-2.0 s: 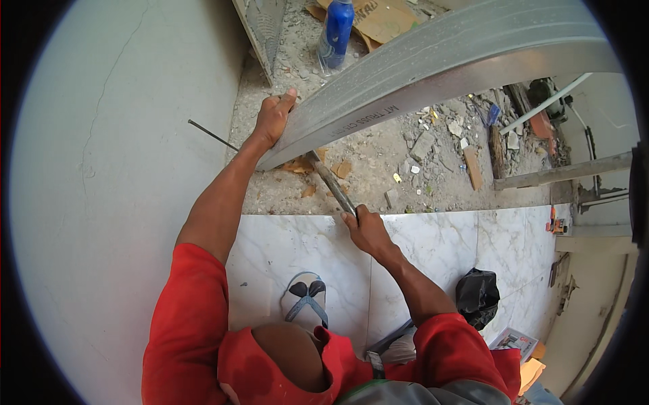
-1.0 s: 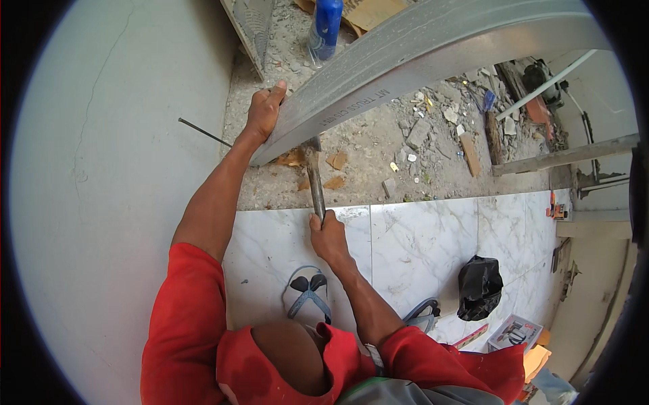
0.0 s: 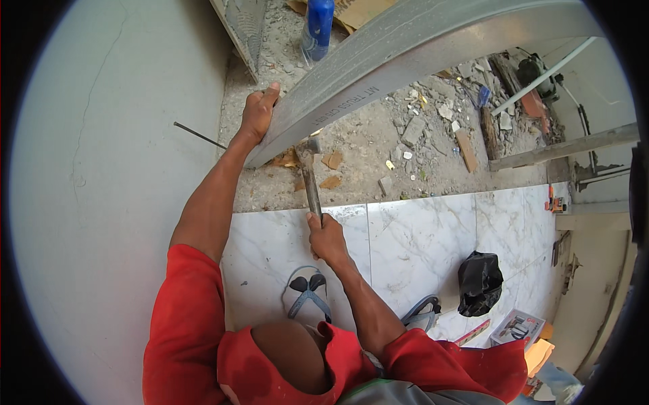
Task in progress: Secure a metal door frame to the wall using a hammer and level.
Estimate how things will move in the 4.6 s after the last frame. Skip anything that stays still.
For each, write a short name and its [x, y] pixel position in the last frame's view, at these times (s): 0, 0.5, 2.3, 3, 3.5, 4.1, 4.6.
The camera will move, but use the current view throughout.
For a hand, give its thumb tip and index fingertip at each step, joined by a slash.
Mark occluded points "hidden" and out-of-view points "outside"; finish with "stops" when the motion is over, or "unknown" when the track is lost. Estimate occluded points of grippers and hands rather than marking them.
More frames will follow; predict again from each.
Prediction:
hatchet-style hammer: [310, 184] [291, 195] [355, 169] [355, 169] [355, 169] [358, 207] [352, 190]
long silver metal channel brace: [406, 53] [392, 51] [358, 75] stops
left hand: [281, 79]/[280, 104] [278, 87]/[277, 112] [295, 184]/[290, 176] [291, 186]/[287, 179] [292, 153]/[287, 146] [286, 136]/[282, 140] [290, 137]/[282, 136]
right hand: [316, 209]/[324, 219] [304, 220]/[312, 231] [297, 137]/[292, 132] [295, 135]/[291, 134] [297, 136]/[297, 133] [345, 186]/[358, 185] [345, 205]/[340, 213]

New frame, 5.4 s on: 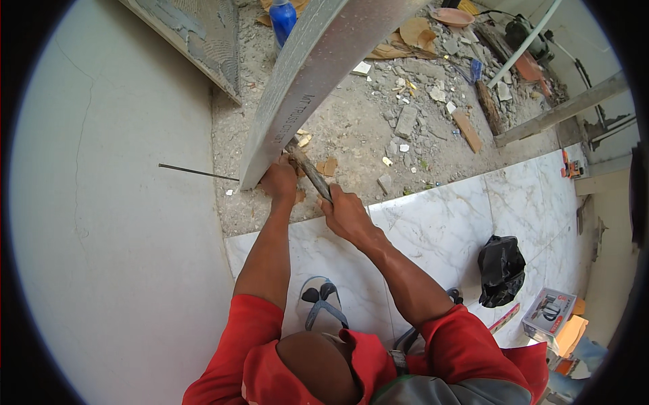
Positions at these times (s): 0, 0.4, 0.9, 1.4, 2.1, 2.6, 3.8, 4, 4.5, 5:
hatchet-style hammer: [317, 181] [348, 154] [326, 166] [304, 192] [312, 187] [307, 197] [307, 200] [329, 179] [288, 208] [374, 186]
long silver metal channel brace: [330, 51] [330, 51] [336, 47] [343, 46] [342, 48] [337, 60] [348, 55] [352, 52] [335, 63] [311, 70]
left hand: [283, 157]/[276, 156] [271, 176]/[237, 150] [265, 179]/[255, 133] [266, 180]/[256, 134] [267, 176]/[257, 130] [268, 178]/[259, 132] [268, 180]/[257, 133] [265, 179]/[254, 134] [262, 185]/[252, 141] [262, 180]/[254, 135]
right hand: [324, 200]/[334, 196] [333, 206]/[346, 186] [325, 199]/[332, 192] [312, 220]/[324, 222] [314, 221]/[323, 227] [308, 221]/[318, 232] [314, 219]/[326, 223] [333, 203]/[338, 219] [298, 229]/[310, 240] [375, 205]/[384, 218]

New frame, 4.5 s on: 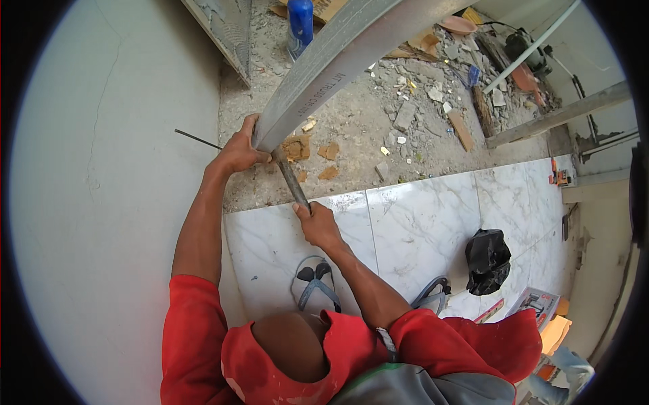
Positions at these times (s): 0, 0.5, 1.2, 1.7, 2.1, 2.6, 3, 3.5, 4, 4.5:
hatchet-style hammer: [291, 182] [373, 167] [371, 161] [371, 165] [380, 171] stops
long silver metal channel brace: [345, 51] [321, 56] [323, 50] outside hidden hidden hidden hidden hidden hidden
left hand: [267, 159]/[260, 117] [267, 155]/[262, 112] [264, 157]/[257, 114] [254, 164]/[248, 131] [268, 223]/[259, 209] [627, 193]/[605, 155] unknown
right hand: [298, 204]/[309, 216] [372, 186]/[380, 200] [355, 170]/[364, 160] [362, 201]/[371, 188] [426, 217]/[426, 214] [623, 174]/[612, 180] unknown

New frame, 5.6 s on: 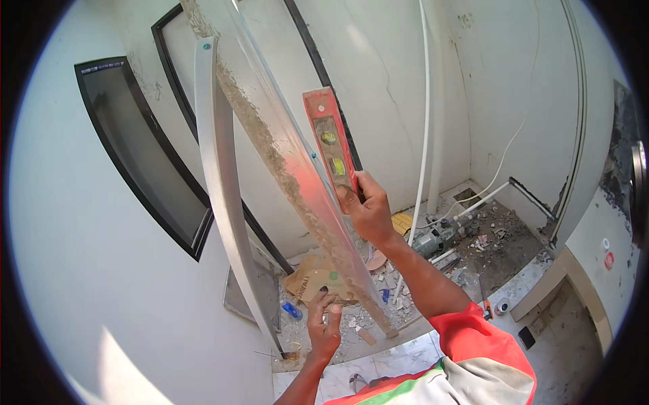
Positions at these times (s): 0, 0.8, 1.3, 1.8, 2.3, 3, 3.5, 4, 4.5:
red spirit level: [333, 150] [290, 69] [286, 70] [264, 29] [250, 1] stops
left hand: [337, 305]/[331, 297] [348, 374]/[342, 373] [354, 373]/[346, 369] [353, 368]/[346, 365] [351, 362]/[345, 360] [349, 358]/[344, 358] [335, 263]/[317, 254] [337, 229]/[323, 221] [335, 229]/[328, 225]
right hand: [339, 190]/[343, 187] [296, 112]/[300, 109] [298, 112]/[302, 114] [276, 69]/[279, 74] [259, 33]/[261, 40] [262, 34]/[263, 45] [261, 65]/[275, 94] [279, 38]/[281, 51] [272, 46]/[267, 55]

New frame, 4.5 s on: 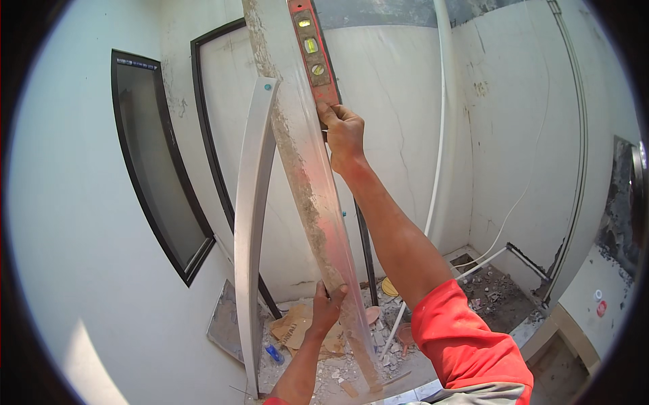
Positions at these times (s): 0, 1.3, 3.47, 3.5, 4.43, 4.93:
long silver metal channel brace: [248, 225] [248, 225] [248, 225] [248, 225] [248, 225] [251, 314]
left hand: [345, 283]/[337, 279] [345, 285]/[335, 280] [346, 282]/[330, 278] [347, 282]/[331, 278] [359, 289]/[330, 281] [246, 346]/[245, 347]
right hand: [320, 100]/[313, 108] [322, 101]/[315, 113] [325, 119]/[313, 130] [326, 120]/[315, 131] unknown

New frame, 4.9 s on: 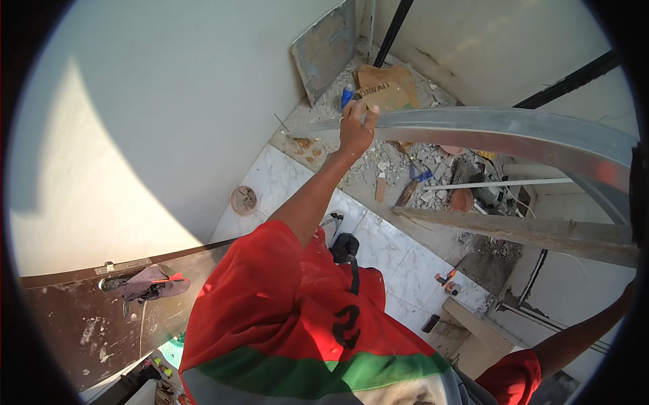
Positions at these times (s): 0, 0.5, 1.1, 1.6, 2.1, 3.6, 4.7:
long silver metal channel brace: [487, 130] [476, 126] [315, 72] [338, 125] [352, 127] [298, 128] [288, 127]
small pale wooden stick: hidden hidden hidden hidden hidden [300, 150] [299, 122]
left hand: [374, 109]/[364, 104] [389, 104]/[388, 106] [395, 135]/[396, 117] [319, 116]/[325, 112] [317, 118]/[325, 120] [325, 124]/[332, 120] [306, 124]/[311, 124]

